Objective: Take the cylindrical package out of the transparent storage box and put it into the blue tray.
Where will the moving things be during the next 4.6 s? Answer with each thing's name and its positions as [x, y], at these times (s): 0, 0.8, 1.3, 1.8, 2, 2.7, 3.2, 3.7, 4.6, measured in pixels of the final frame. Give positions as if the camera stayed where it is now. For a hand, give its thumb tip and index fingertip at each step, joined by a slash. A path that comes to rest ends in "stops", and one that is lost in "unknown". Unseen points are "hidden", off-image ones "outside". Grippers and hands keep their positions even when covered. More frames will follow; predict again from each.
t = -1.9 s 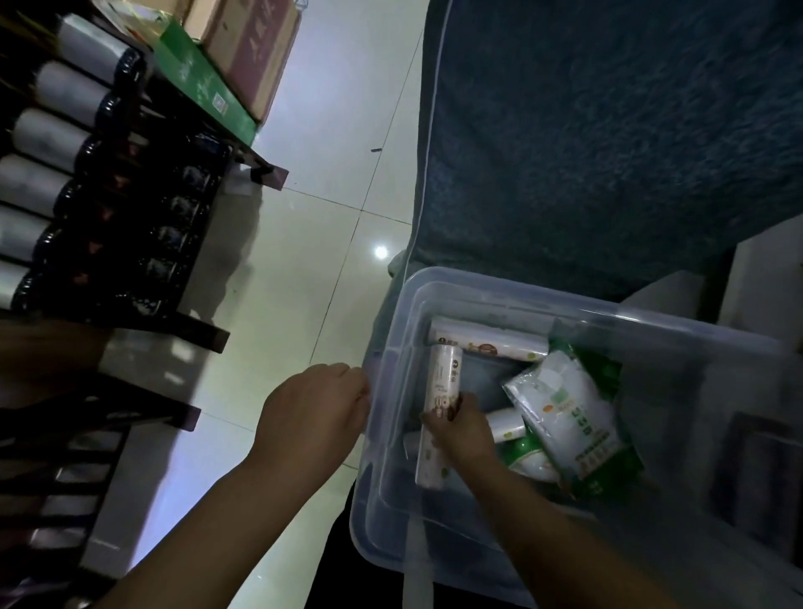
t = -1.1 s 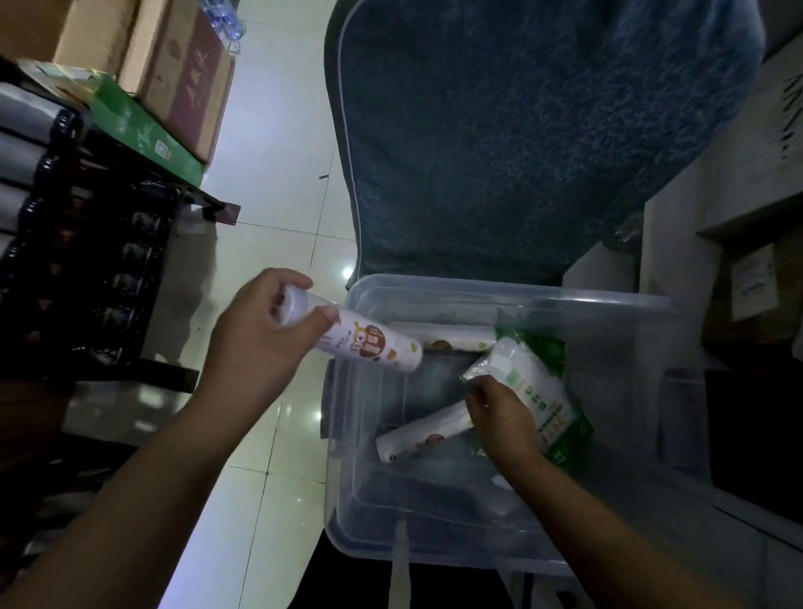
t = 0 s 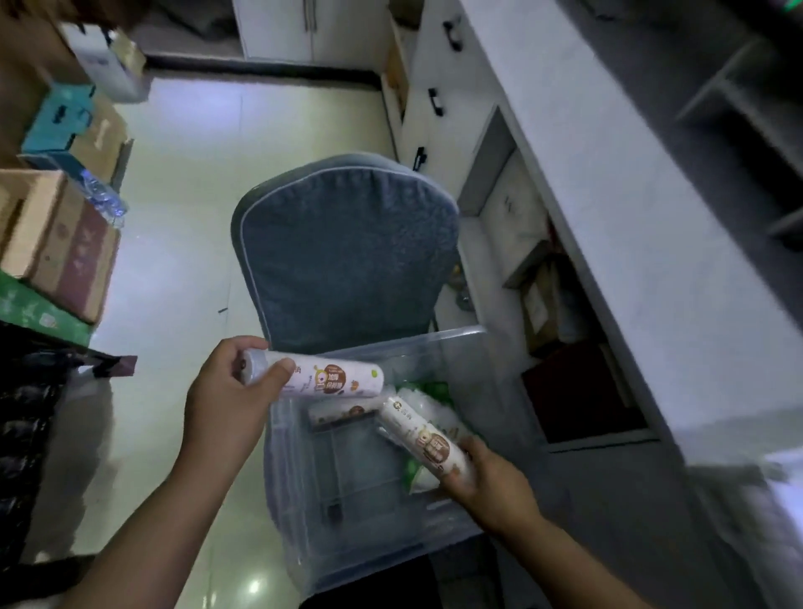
white printed cylindrical package: [314, 374] outside outside outside outside outside outside outside outside
white printed cylindrical package: [427, 439] outside outside outside outside outside outside outside hidden
left hand: [283, 359]/[267, 344] outside outside outside outside outside outside outside outside
right hand: [436, 471]/[452, 450] outside outside outside outside unknown

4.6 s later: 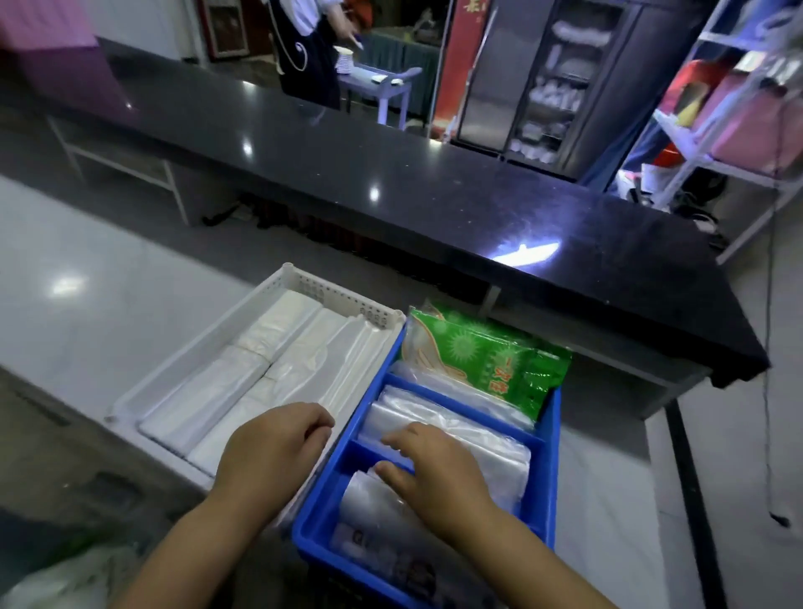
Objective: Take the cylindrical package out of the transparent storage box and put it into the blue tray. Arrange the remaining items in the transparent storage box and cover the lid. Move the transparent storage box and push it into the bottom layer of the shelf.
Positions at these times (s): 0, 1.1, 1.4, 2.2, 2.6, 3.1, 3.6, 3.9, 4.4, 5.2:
clear plastic film roll: [414, 527] hidden hidden hidden hidden hidden hidden hidden hidden [442, 520]
transparent storage box: [63, 571] [63, 571] [63, 571] outside outside outside outside outside outside outside
green disposable glove packet: [109, 584] [109, 584] [109, 584] [110, 601] [118, 600] outside outside outside outside outside
green disposable glove packet: outside outside outside [39, 556] [50, 559] [66, 590] [62, 601] [58, 602] [47, 607] outside
left hand: [328, 430]/[336, 430] outside outside outside outside outside outside outside outside outside
right hand: [374, 462]/[375, 432] outside outside outside outside outside outside outside outside outside

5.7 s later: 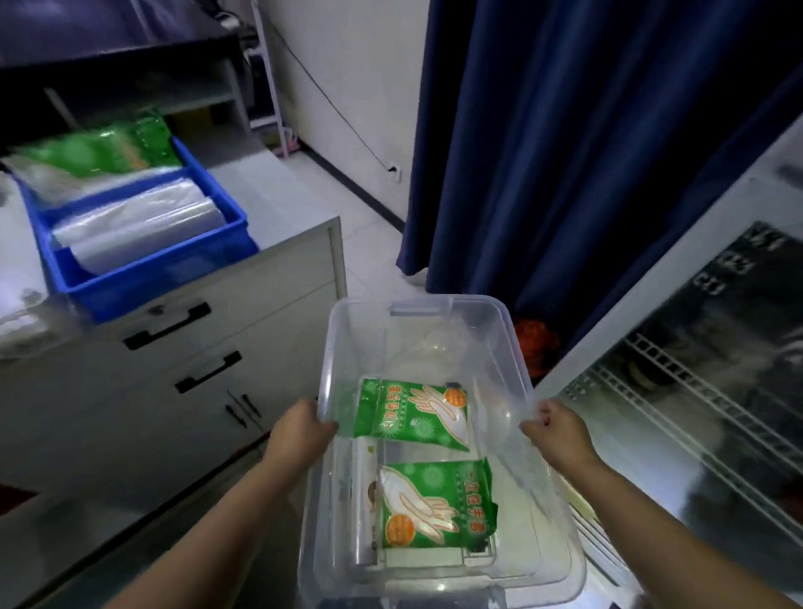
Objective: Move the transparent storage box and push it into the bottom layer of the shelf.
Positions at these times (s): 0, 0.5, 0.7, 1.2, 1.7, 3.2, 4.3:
transparent storage box: [435, 455] [453, 292] [449, 232] [425, 162] [378, 120] [225, 47] [53, 39]
green disposable glove packet: [437, 505] [446, 325] [442, 256] [428, 183] [391, 136] [240, 54] [76, 47]
green disposable glove packet: [412, 413] [429, 267] [428, 206] [409, 148] [363, 111] [206, 40] [32, 36]
white printed cylindrical package: [365, 500] [390, 320] [393, 253] [389, 184] [362, 143] [222, 62] [54, 54]
left hand: [332, 422]/[321, 418] [373, 259]/[363, 261] [377, 206]/[367, 206] [367, 143]/[360, 145] [328, 123]/[324, 121] [183, 50]/[180, 53] [3, 43]/outside
right hand: [522, 426]/[527, 421] [521, 269]/[525, 265] [517, 215]/[521, 217] [473, 150]/[475, 143] [413, 104]/[413, 102] [236, 30]/[236, 28] [68, 27]/[68, 24]

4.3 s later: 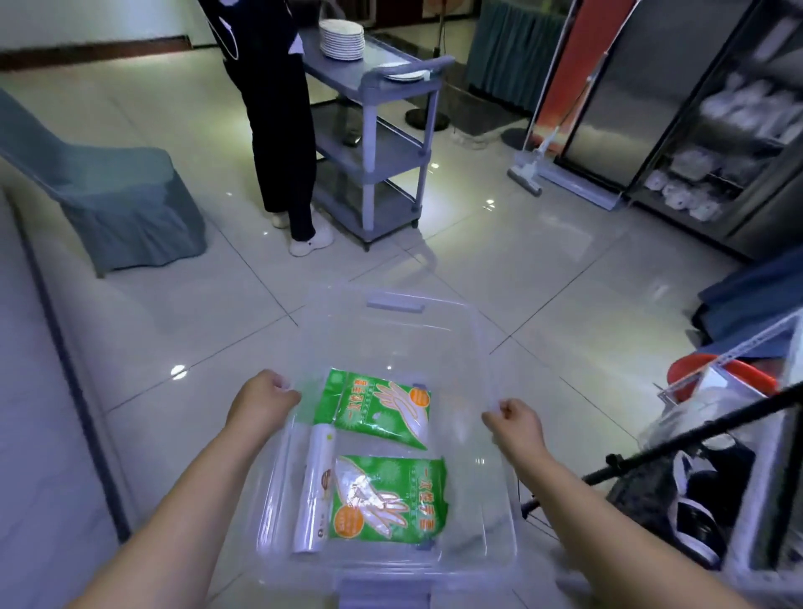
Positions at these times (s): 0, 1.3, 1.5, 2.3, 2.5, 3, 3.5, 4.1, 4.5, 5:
transparent storage box: [391, 442] [539, 219] [571, 216] [627, 238] [625, 269] [613, 332] [617, 335] [624, 331] stops
transparent box lid: hidden [702, 433] [702, 433] [702, 433] [702, 433] [702, 433] [702, 433] [702, 433] [701, 431] [689, 360]
green disposable glove packet: [389, 500] [513, 265] [546, 260] [595, 279] [594, 306] [588, 363] [592, 366] [596, 372] stops
green disposable glove packet: [374, 407] [528, 238] [561, 235] [620, 265] [616, 292] [602, 344] [605, 346] stops
white printed cylindrical package: [315, 487] [492, 217] [527, 211] [600, 228] [600, 258] [591, 322] [596, 328] [612, 312] [623, 300] [639, 283]
left hand: [294, 397]/[288, 395] [501, 180]/[497, 178] [534, 180]/[531, 178] [600, 214]/[600, 213] [597, 245]/[598, 243] [581, 311]/[581, 308] [583, 312]/[581, 312] [667, 312]/[670, 314] [649, 307]/[656, 306] [645, 273]/[647, 278]
right hand: [485, 418]/[490, 420] [593, 239]/[595, 234] [623, 239]/[626, 233] [662, 265]/[664, 269] [657, 296]/[660, 301] [644, 356]/[648, 360] [649, 363]/[652, 367] [728, 372]/[736, 372] [751, 394]/[736, 405] [656, 310]/[660, 312]

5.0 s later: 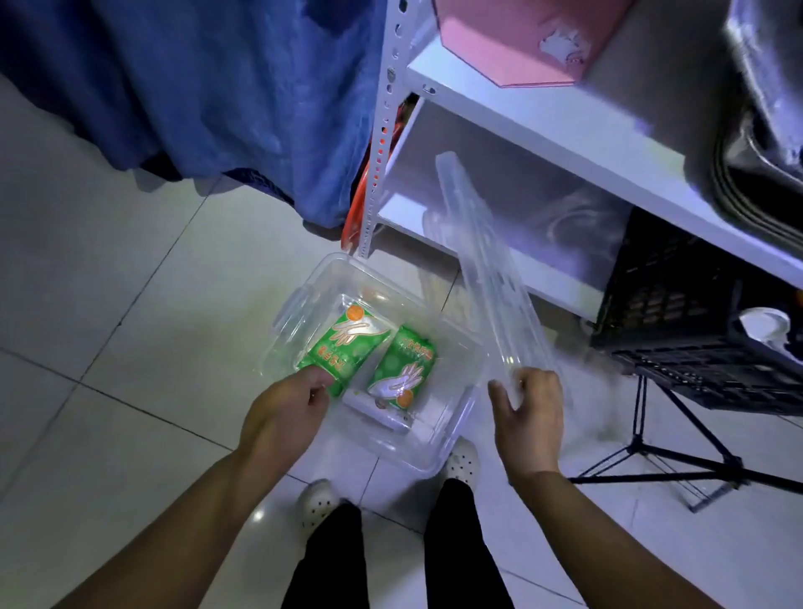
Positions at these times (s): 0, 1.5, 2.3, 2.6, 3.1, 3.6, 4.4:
transparent storage box: [374, 364] [374, 364] [374, 364] [374, 364] [374, 364] [390, 348] [541, 337]
transparent box lid: [498, 283] [372, 347] [387, 339] [395, 347] [407, 351] [398, 351] [507, 344]
green disposable glove packet: [403, 368] [403, 368] [403, 368] [403, 368] [403, 368] [411, 354] [520, 340]
green disposable glove packet: [344, 348] [344, 348] [344, 348] [344, 348] [344, 348] [353, 345] [443, 317]
left hand: [320, 392]/[331, 381] [327, 423]/[332, 418] [363, 424]/[375, 380] [356, 392]/[353, 362] [312, 332]/[292, 325] [306, 330]/[294, 318] [402, 262]/[383, 265]
right hand: [492, 384]/[508, 383] [445, 416]/[459, 422] [475, 388]/[482, 391] [476, 389]/[490, 379] [425, 359]/[426, 360] [473, 375]/[484, 390] [641, 386]/[632, 410]

